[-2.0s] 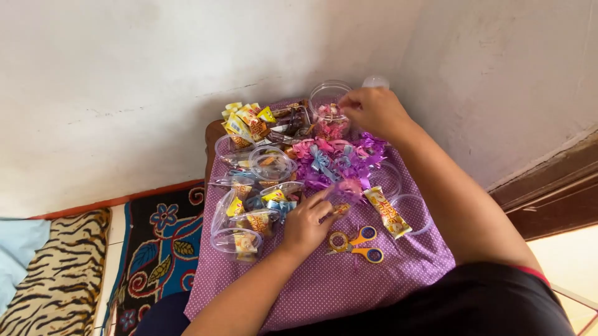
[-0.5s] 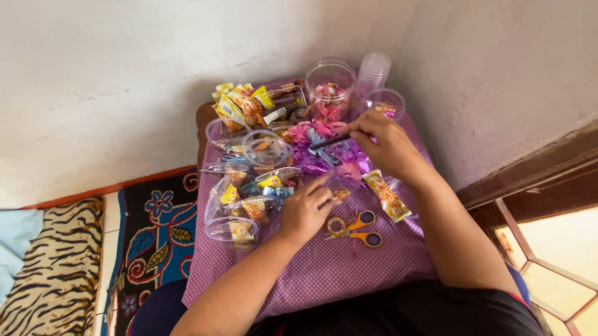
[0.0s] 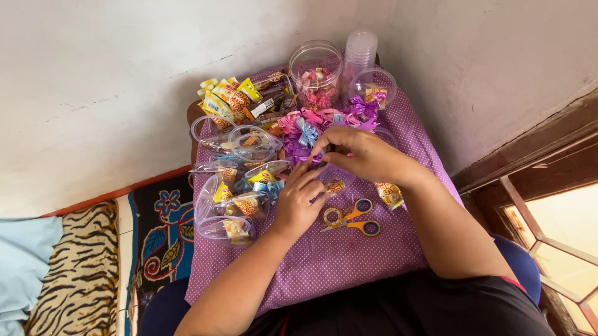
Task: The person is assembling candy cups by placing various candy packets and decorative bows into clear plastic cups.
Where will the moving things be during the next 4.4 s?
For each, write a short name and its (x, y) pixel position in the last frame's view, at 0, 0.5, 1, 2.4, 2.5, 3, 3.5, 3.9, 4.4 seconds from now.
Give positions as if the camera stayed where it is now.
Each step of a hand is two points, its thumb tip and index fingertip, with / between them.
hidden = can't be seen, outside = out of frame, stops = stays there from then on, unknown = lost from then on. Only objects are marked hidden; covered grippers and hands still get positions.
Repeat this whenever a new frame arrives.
brown candy stick: (323, 152) (318, 160) (316, 164) hidden hidden hidden hidden hidden hidden
left hand: (335, 191)/(323, 189) (337, 192)/(327, 190) (339, 192)/(327, 190) (334, 186)/(322, 186) (334, 186)/(321, 186) (334, 186)/(321, 186) (332, 185)/(321, 183) (332, 185)/(327, 171) (332, 186)/(326, 178)
right hand: (328, 157)/(317, 153) (320, 154)/(319, 147) (319, 158)/(318, 152) (327, 171)/(345, 172) (324, 169)/(344, 171) (333, 162)/(349, 162) (327, 169)/(345, 171) (328, 168)/(342, 172) (328, 140)/(331, 144)

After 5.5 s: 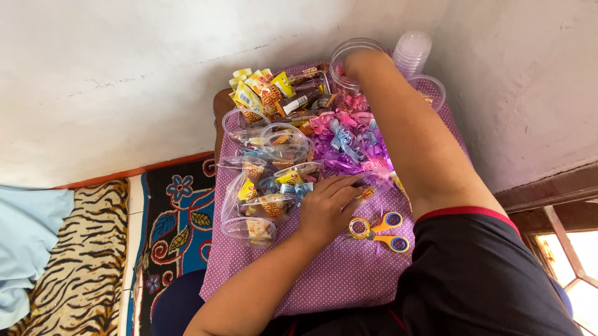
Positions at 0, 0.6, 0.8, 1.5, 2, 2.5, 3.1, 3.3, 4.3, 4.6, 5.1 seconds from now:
small yellow candy packet: hidden (343, 72) (344, 75) (349, 65) (425, 123) (405, 157) (368, 182) (368, 181) (368, 185) (366, 184) (366, 190)
right hand: (355, 78)/(354, 76) (357, 81)/(342, 69) (361, 80)/(340, 75) (353, 73)/(356, 67) (419, 137)/(413, 124) (401, 170)/(398, 155) (376, 188)/(376, 180) (377, 185)/(372, 176) (379, 178)/(381, 181) (379, 183)/(380, 183) (359, 194)/(370, 189)

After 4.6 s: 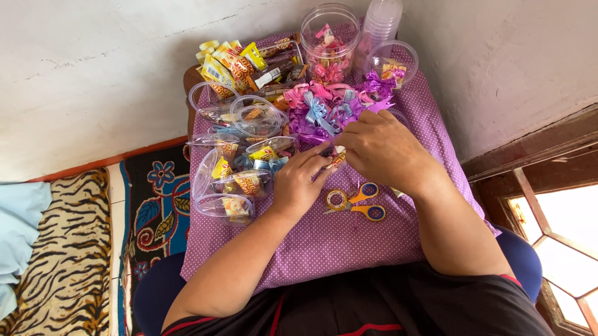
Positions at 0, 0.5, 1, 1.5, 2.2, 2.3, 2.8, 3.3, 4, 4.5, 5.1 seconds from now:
left hand: (334, 167)/(330, 162) (331, 167)/(329, 162) (331, 166)/(326, 161) (332, 163)/(327, 151) (336, 164)/(319, 132) stops
right hand: (351, 149)/(353, 150) (332, 162)/(344, 157) (353, 166)/(335, 127) (350, 156)/(343, 146) (348, 160)/(343, 139) (345, 157)/(344, 137) (366, 124)/(363, 112) (416, 111)/(415, 114) (401, 115)/(405, 115) (390, 111)/(394, 106) (395, 116)/(401, 114)

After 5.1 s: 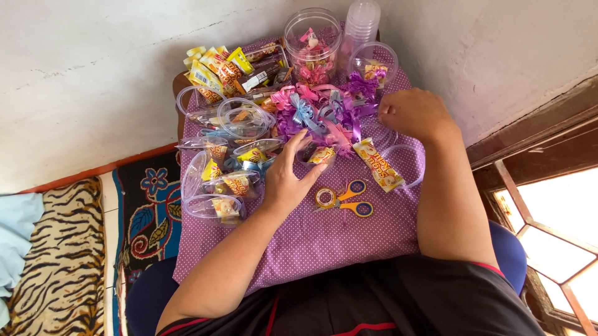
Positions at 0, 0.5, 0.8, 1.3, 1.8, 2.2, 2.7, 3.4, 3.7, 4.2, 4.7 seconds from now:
clear plastic cup: (319, 151) (319, 151) (319, 153) (319, 152) (320, 154) (319, 154) (321, 158) (324, 161) stops
small yellow candy packet: (324, 154) (324, 153) (325, 154) (325, 154) (325, 156) (324, 156) (326, 161) (327, 165) stops
clear round plastic lid: (377, 129) (377, 129) (376, 120) (367, 94) (317, 139) (314, 144) (318, 147) (320, 150) (323, 152) (324, 149) (327, 149)
left hand: (324, 165)/(304, 130) (323, 164)/(305, 130) (323, 166)/(305, 131) (325, 167)/(302, 130) (323, 165)/(298, 128) (323, 164)/(300, 129) (317, 159)/(295, 126) (321, 164)/(305, 129) (320, 164)/(307, 133) (323, 162)/(311, 146) (319, 159)/(309, 142)
right hand: (380, 116)/(386, 113) (385, 109)/(387, 114) (381, 109)/(387, 108) (379, 82)/(378, 74) (332, 123)/(326, 120) (324, 129)/(321, 127) (339, 149)/(328, 138) (332, 144)/(325, 140) (327, 165)/(317, 145) (332, 162)/(322, 146) (334, 162)/(322, 144)

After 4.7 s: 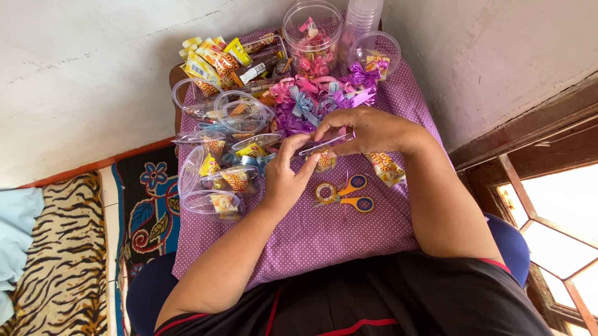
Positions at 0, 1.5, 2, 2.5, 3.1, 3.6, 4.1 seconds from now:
clear plastic cup: (325, 156) (314, 159) stops
small yellow candy packet: (327, 161) (315, 162) stops
right hand: (333, 157)/(320, 139) (317, 151)/(318, 139) (315, 163)/(316, 145) (319, 157)/(319, 147) (315, 156)/(318, 131) (320, 158)/(323, 144) (320, 157)/(322, 144)

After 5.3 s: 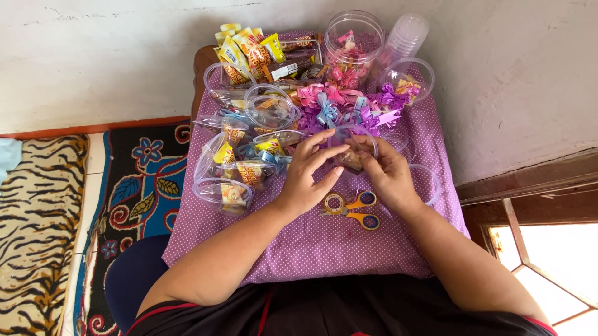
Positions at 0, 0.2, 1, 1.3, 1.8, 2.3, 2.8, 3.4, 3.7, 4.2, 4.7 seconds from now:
clear plastic cup: (352, 154) (350, 161) (342, 167) (343, 166) (343, 165) (341, 167) (337, 162) (338, 165) (339, 165) stops
small yellow candy packet: (351, 158) (349, 163) (342, 171) (343, 170) (343, 168) (343, 170) (339, 164) (340, 167) (341, 169) stops
clear round plastic lid: (352, 147) (350, 155) (344, 157) (344, 156) (343, 153) (341, 157) (336, 155) (337, 155) (338, 155) (340, 156) (341, 160)
left hand: (342, 169)/(347, 146) (342, 164)/(332, 130) (337, 164)/(338, 157) (331, 163)/(337, 156) (330, 159)/(337, 151) (337, 164)/(339, 153) (331, 158)/(334, 148) (331, 161)/(334, 155) (329, 161)/(336, 149) (327, 162)/(334, 160) (328, 163)/(335, 165)
right hand: (360, 157)/(353, 138) (357, 159)/(348, 150) (346, 167)/(346, 158) (346, 164)/(346, 157) (351, 160)/(350, 154) (347, 164)/(348, 153) (349, 168)/(349, 152) (350, 165)/(351, 159) (348, 165)/(347, 153) (352, 164)/(350, 159) (347, 167)/(349, 157)

